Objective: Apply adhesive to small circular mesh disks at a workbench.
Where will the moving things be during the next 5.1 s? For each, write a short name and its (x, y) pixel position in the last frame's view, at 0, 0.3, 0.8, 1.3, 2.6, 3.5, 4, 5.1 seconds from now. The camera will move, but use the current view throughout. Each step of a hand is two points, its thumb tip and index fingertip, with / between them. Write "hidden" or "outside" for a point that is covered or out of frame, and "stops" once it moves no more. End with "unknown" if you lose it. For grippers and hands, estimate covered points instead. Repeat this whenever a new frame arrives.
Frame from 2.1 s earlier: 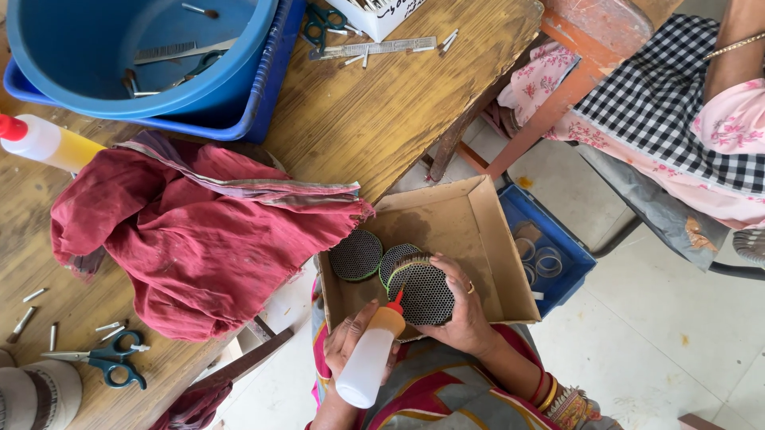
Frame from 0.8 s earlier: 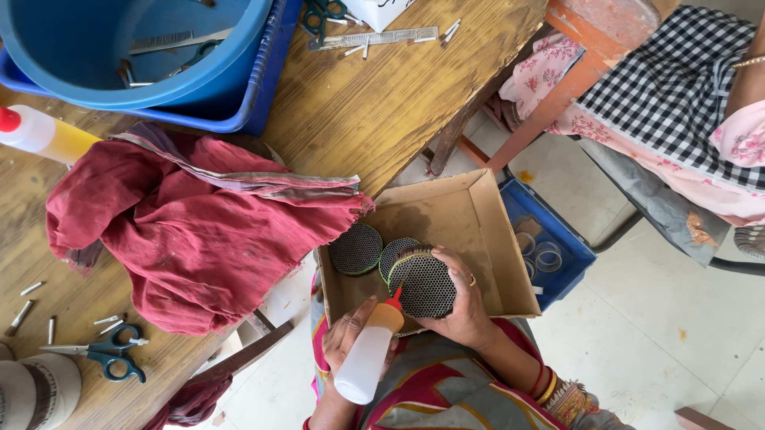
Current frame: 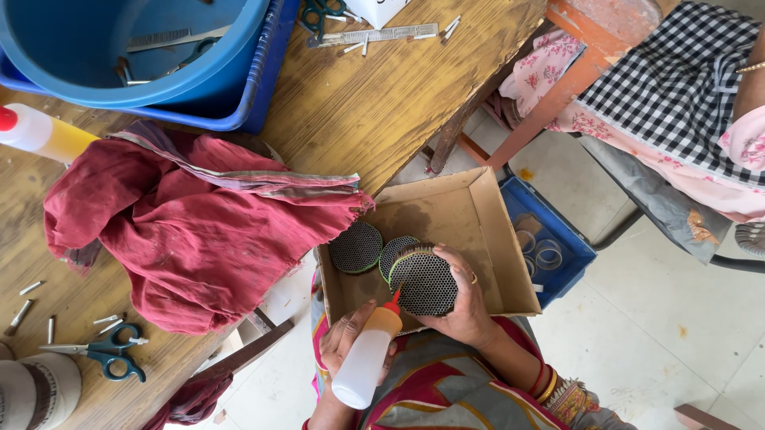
red-capped glue squeeze bottle: (367, 355) (368, 351) (367, 352) (365, 354) (362, 359) (366, 360) (349, 349) (321, 188)
round mesh disk with green band: (424, 282) (426, 281) (426, 281) (426, 281) (429, 279) (430, 277) (427, 272) (455, 147)
left hand: (396, 340)/(370, 304) (399, 337)/(372, 304) (397, 339)/(370, 303) (394, 338)/(370, 306) (390, 343)/(367, 308) (396, 343)/(368, 308) (377, 331)/(364, 302) (307, 166)/(365, 162)
right hand: (408, 311)/(452, 265) (409, 308)/(453, 263) (409, 306)/(453, 261) (412, 309)/(454, 257) (413, 305)/(446, 247) (412, 302)/(448, 243) (410, 296)/(459, 247) (420, 181)/(517, 99)

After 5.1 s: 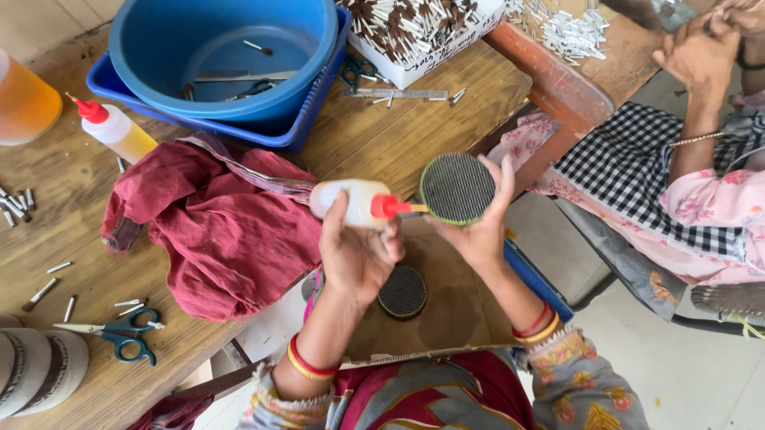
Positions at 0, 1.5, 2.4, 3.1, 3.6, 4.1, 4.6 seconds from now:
red-capped glue squeeze bottle: (356, 203) (315, 124) stops
round mesh disk with green band: (458, 189) (413, 148) stops
red cloth with striped border: (225, 225) (225, 225) (225, 225) (225, 225) (225, 225) (225, 225) (194, 262)
left hand: (336, 193)/(383, 195) (248, 422)/(287, 426) (235, 316)/(253, 314) (211, 368)/(231, 354) (235, 372)/(276, 311) (309, 229)/(330, 198) (274, 249)/(265, 216)
right hand: (425, 217)/(507, 157) (670, 34)/(673, 47) unknown

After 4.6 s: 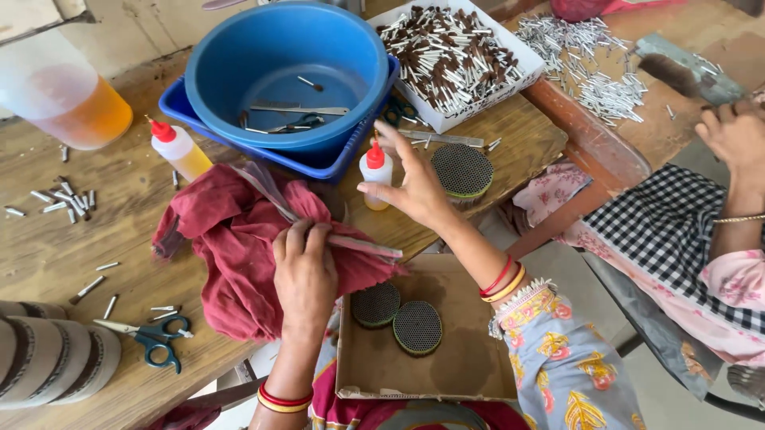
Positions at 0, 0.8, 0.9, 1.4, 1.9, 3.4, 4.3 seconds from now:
red-capped glue squeeze bottle: (377, 174) (371, 165) (382, 167) (406, 235) (346, 273) (329, 403) (369, 419)
round mesh disk with green band: (461, 171) (461, 171) (461, 171) (461, 171) (461, 164) (424, 362) (428, 367)
red cloth with striped border: (261, 248) (280, 165) (245, 162) (220, 252) stops
left hand: (323, 247)/(321, 217) (254, 142)/(260, 113) (219, 146)/(212, 105) (360, 238)/(412, 235) (328, 268)/(361, 252) (355, 401)/(347, 362) (402, 404)/(385, 376)
right hand: (364, 187)/(379, 127) (358, 181)/(358, 140) (364, 181)/(368, 140) (397, 259)/(407, 216) (434, 189)/(492, 112) (408, 401)/(427, 336) (409, 408)/(423, 354)

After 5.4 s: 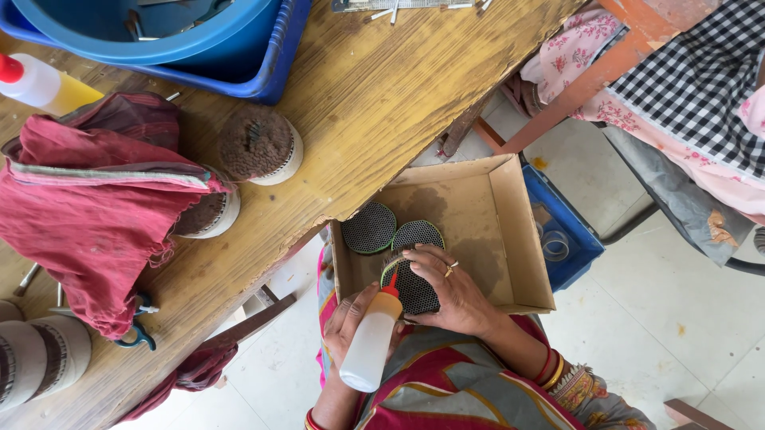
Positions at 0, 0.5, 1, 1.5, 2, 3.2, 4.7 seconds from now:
right hand: (405, 318)/(411, 266) (405, 318)/(413, 264) (404, 315)/(414, 262) (404, 314)/(415, 260) (405, 312)/(416, 259) (406, 311)/(417, 256) (406, 308)/(419, 253)

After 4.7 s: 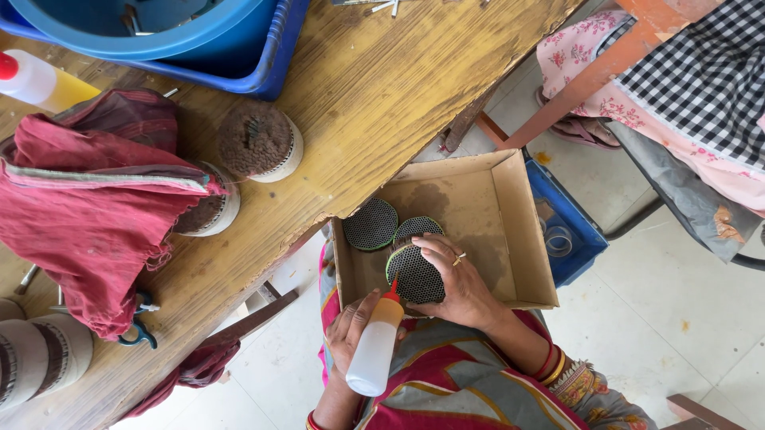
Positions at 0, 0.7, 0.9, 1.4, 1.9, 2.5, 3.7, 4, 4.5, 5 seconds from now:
red-capped glue squeeze bottle: (375, 345) (374, 348) (374, 348) (375, 347) (374, 349) (375, 348) (372, 353) (373, 352) (363, 353) (368, 331)
left hand: (406, 323)/(376, 290) (406, 326)/(375, 293) (405, 326)/(375, 295) (406, 328)/(376, 294) (404, 329)/(375, 296) (404, 329)/(376, 297) (402, 330)/(374, 297) (402, 332)/(374, 299) (395, 333)/(374, 304) (400, 312)/(376, 288)

